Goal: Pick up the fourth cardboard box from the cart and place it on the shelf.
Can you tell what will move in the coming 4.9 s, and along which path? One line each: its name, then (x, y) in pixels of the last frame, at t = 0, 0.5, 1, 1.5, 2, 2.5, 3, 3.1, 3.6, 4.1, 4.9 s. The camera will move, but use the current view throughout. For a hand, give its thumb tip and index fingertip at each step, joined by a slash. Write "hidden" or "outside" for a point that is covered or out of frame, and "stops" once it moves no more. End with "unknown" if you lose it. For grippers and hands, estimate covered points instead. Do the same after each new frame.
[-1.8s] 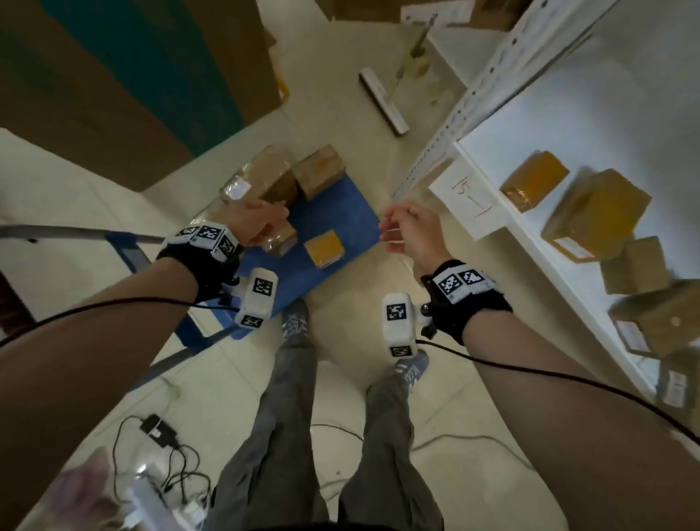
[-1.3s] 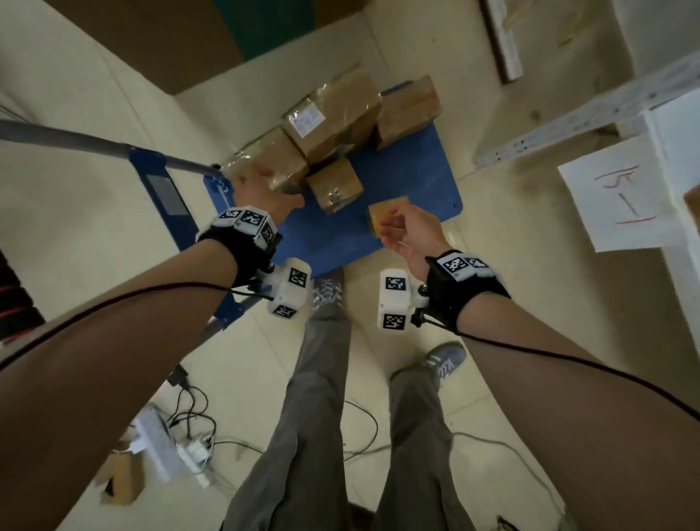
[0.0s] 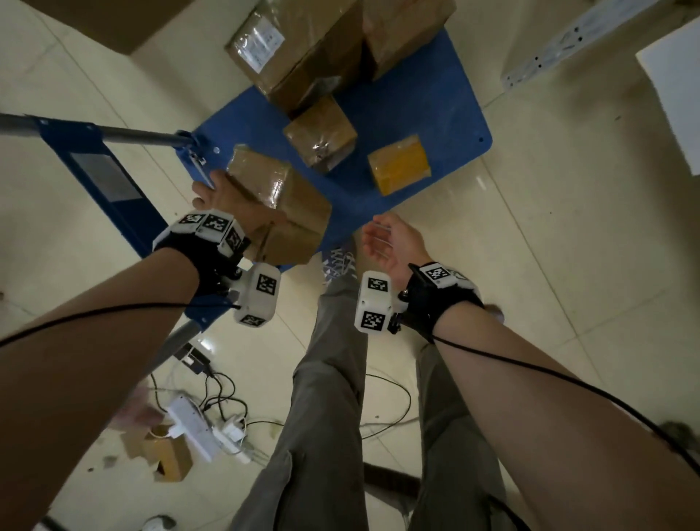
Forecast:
long taped Sanrio cardboard box: (280, 205) (460, 291) (564, 314) (579, 297) (633, 330) (646, 329) outside outside hidden hidden hidden
left hand: (259, 189)/(223, 177) (419, 290)/(389, 235) (437, 314)/(477, 249) (500, 242)/(494, 259) (504, 279)/(493, 297) (484, 298)/(480, 308) (581, 298)/(588, 303) (631, 312)/(625, 312) unknown
right hand: (378, 223)/(373, 222) (520, 286)/(493, 303) (603, 331)/(554, 317) (631, 324)/(584, 317) outside/(641, 295) outside/(696, 320) outside outside unknown

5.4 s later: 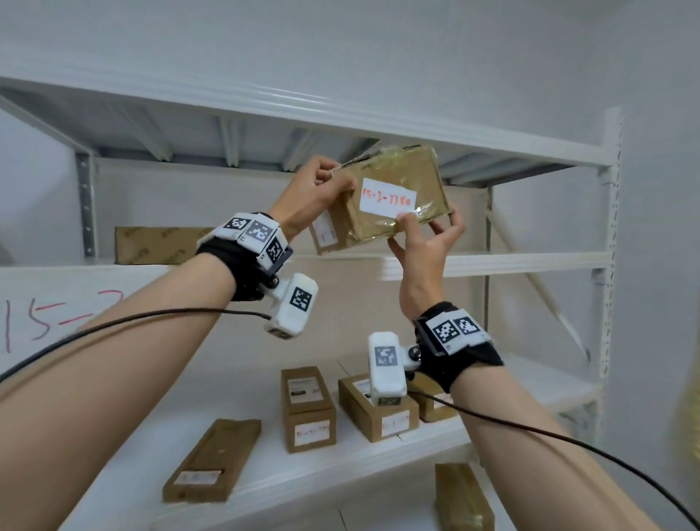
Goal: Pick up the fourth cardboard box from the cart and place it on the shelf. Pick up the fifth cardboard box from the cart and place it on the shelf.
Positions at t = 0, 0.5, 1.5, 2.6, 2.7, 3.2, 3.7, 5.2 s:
long taped Sanrio cardboard box: (381, 197) (349, 230) (344, 234) stops
left hand: (360, 178)/(346, 173) (335, 228)/(330, 204) (243, 336)/(245, 363) outside unknown
right hand: (399, 217)/(444, 206) (370, 246)/(387, 233) (247, 325)/(251, 350) outside outside outside unknown

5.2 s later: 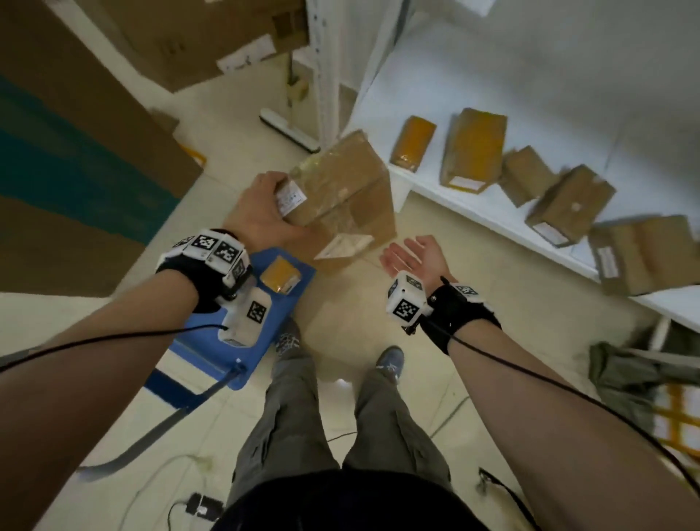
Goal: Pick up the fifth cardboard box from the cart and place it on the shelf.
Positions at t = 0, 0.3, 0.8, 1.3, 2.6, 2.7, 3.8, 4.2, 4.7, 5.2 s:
large taped cardboard box: (339, 200) (479, 220) outside outside outside outside hidden hidden hidden hidden
left hand: (321, 230)/(287, 182) (440, 236)/(425, 170) outside outside outside outside unknown
right hand: (412, 239)/(401, 241) (539, 276)/(518, 282) outside/(691, 345) outside outside outside unknown

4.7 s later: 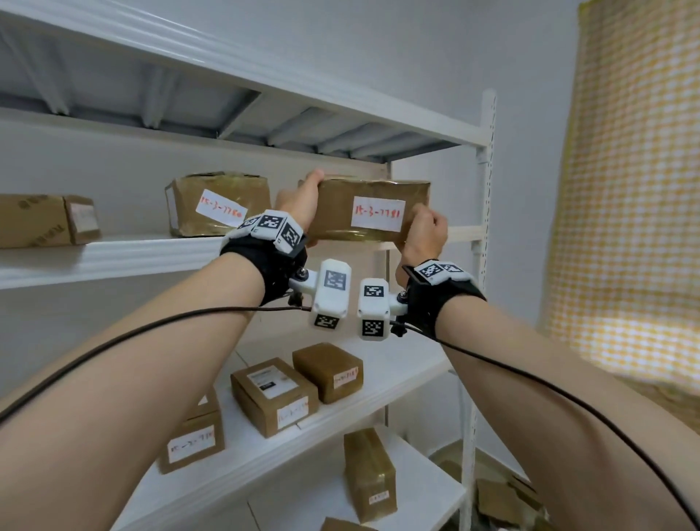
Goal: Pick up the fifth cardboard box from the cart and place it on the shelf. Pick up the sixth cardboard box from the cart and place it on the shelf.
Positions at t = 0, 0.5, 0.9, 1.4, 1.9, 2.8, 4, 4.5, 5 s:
large taped cardboard box: (366, 209) (340, 210) (324, 209) (324, 209) hidden hidden hidden hidden hidden
left hand: (325, 165)/(317, 196) (335, 203)/(289, 209) (294, 225)/(289, 226) (295, 219)/(294, 225) (260, 362)/(258, 379) outside unknown
right hand: (408, 209)/(413, 207) (373, 220)/(385, 217) (339, 224)/(349, 219) (330, 219)/(328, 223) (255, 342)/(267, 358) outside unknown

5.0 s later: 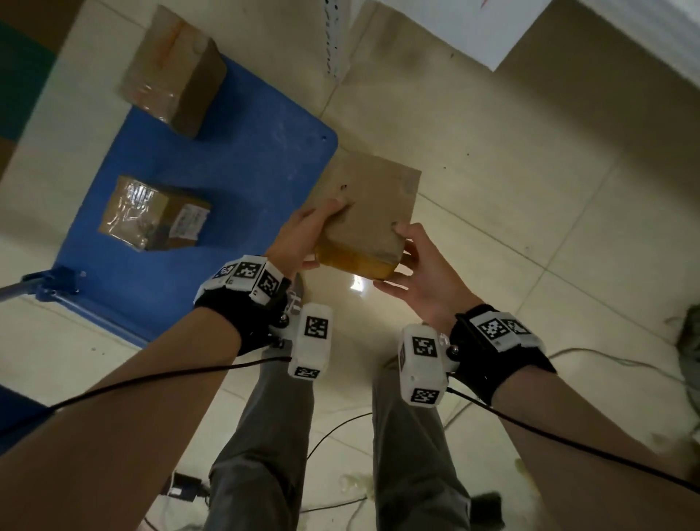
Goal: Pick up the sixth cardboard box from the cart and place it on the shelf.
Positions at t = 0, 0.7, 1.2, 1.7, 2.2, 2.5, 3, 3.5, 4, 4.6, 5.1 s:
small box with yellow tape: (367, 215) (464, 259) (467, 270) (649, 174) outside outside outside outside outside hidden hidden
left hand: (349, 197)/(332, 209) (419, 301)/(416, 230) (415, 298)/(425, 235) (524, 188)/(624, 87) outside outside outside outside outside (437, 210)/(430, 224) (199, 232)/(188, 205)
right hand: (394, 229)/(382, 233) (523, 253)/(468, 254) (507, 263)/(482, 256) outside/(609, 177) outside outside outside outside outside (539, 200)/(511, 207) (321, 193)/(315, 199)

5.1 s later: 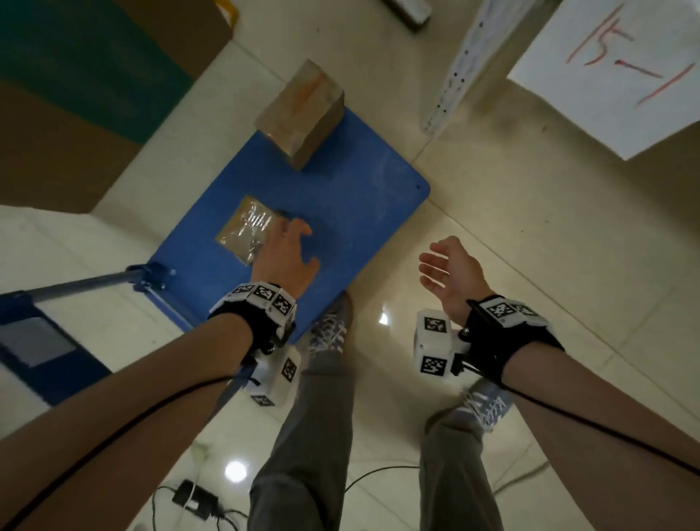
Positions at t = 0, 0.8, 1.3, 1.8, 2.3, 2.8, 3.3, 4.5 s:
small cardboard box with clear tape: (249, 229) (251, 229) (284, 239) (402, 274) (458, 276) (509, 312) (508, 318) hidden
left hand: (310, 259)/(304, 233) (238, 240)/(216, 227) (278, 256)/(246, 212) (378, 219)/(376, 221) (453, 257)/(433, 223) (529, 293)/(512, 273) (539, 274)/(491, 281) unknown
right hand: (435, 244)/(426, 248) (263, 222)/(274, 208) (306, 225)/(299, 213) (427, 288)/(428, 270) (493, 292)/(466, 288) (564, 337)/(479, 311) (575, 312)/(513, 330) unknown

